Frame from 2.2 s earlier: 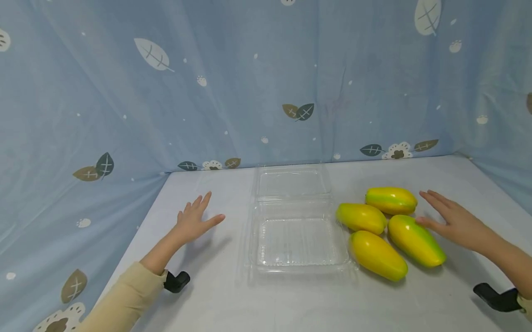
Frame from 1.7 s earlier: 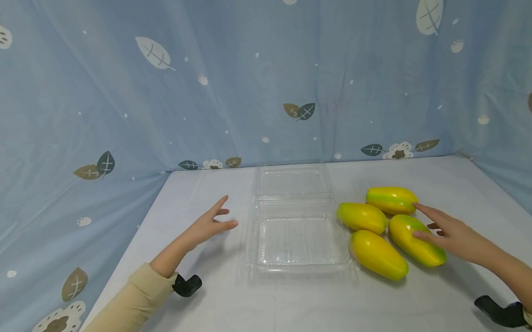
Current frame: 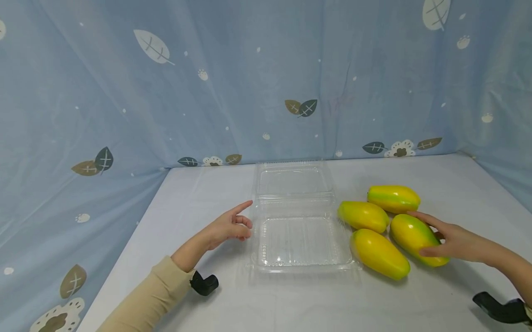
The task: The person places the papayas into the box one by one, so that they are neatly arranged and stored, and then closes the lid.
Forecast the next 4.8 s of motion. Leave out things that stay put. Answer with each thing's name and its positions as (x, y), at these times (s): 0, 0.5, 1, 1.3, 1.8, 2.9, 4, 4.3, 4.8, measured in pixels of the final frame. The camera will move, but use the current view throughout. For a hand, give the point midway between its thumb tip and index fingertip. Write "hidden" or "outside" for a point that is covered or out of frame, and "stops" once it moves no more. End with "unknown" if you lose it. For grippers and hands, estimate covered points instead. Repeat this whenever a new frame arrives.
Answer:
yellow-green papaya: (418, 240) (421, 232) (422, 223) (420, 216) (407, 200) (341, 178) (284, 196) (278, 199) (271, 208)
right hand: (416, 234) (419, 225) (418, 216) (415, 208) (406, 193) (339, 177) (280, 195) (273, 199) (267, 209)

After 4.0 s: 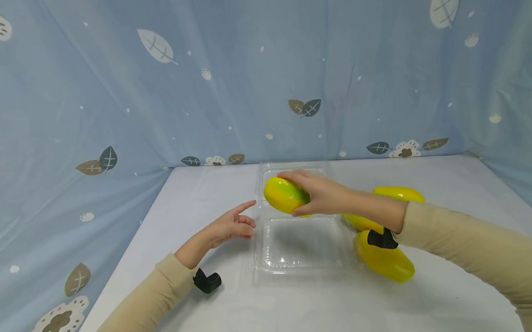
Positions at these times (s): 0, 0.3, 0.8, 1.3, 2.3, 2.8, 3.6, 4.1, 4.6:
yellow-green papaya: (287, 196) (281, 200) (274, 209) (272, 213) (274, 217) (268, 211) (270, 214) stops
right hand: (283, 196) (276, 200) (270, 209) (269, 213) stops

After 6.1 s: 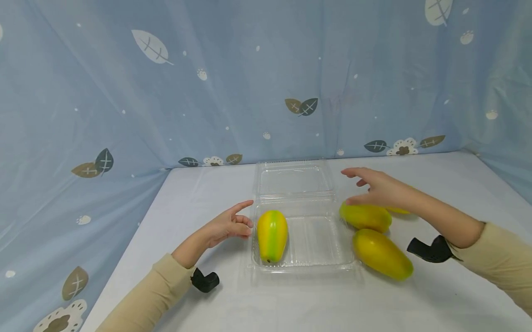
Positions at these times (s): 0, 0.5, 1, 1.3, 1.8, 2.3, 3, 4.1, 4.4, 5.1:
yellow-green papaya: (383, 255) (383, 255) (383, 255) (382, 258) (380, 259) (380, 253) (391, 235) (367, 214) (358, 208) (334, 207)
right hand: (342, 188) (376, 219) (382, 252) (383, 258) (381, 253) (383, 248) (399, 228) (376, 208) (366, 203) (337, 204)

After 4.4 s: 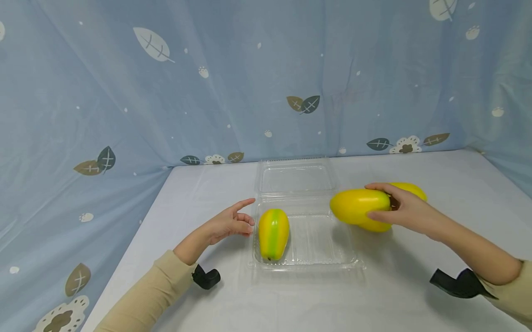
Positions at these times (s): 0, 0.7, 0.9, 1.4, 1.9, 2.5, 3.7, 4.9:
yellow-green papaya: (361, 207) (336, 205) (328, 207) (320, 210) (317, 212) (323, 213) stops
yellow-green papaya: (374, 225) (374, 225) (374, 225) (374, 225) (374, 225) (374, 225) (374, 225) (370, 214)
right hand: (369, 202) (339, 202) (332, 204) (322, 207) (319, 210) (324, 209) (340, 200) (377, 214)

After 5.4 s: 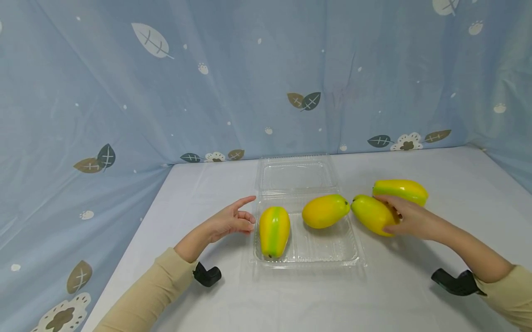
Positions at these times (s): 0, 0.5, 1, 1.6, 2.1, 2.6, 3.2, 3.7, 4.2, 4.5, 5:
yellow-green papaya: (374, 215) (377, 214) (381, 210) (377, 207) (356, 226) (340, 238) (332, 243) (330, 244) (316, 244) stops
right hand: (380, 215) (381, 214) (388, 210) (385, 209) (361, 228) (343, 240) (332, 246) (330, 247) (333, 241) (332, 236) (300, 215)

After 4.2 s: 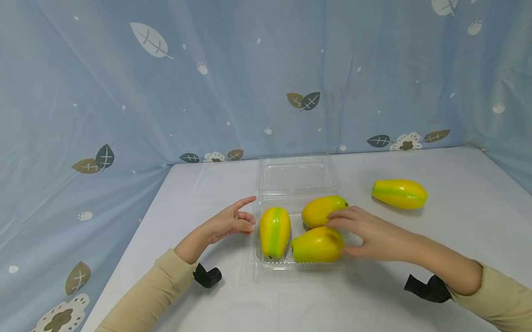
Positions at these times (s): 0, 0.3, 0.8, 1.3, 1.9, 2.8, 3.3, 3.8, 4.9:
yellow-green papaya: (275, 232) (275, 232) (275, 232) (274, 234) (273, 233) (271, 224) (276, 217) (278, 213) (281, 215)
right hand: (333, 241) (332, 237) (300, 215) (272, 232) (269, 239) (263, 230) (265, 211) (278, 205) (289, 211)

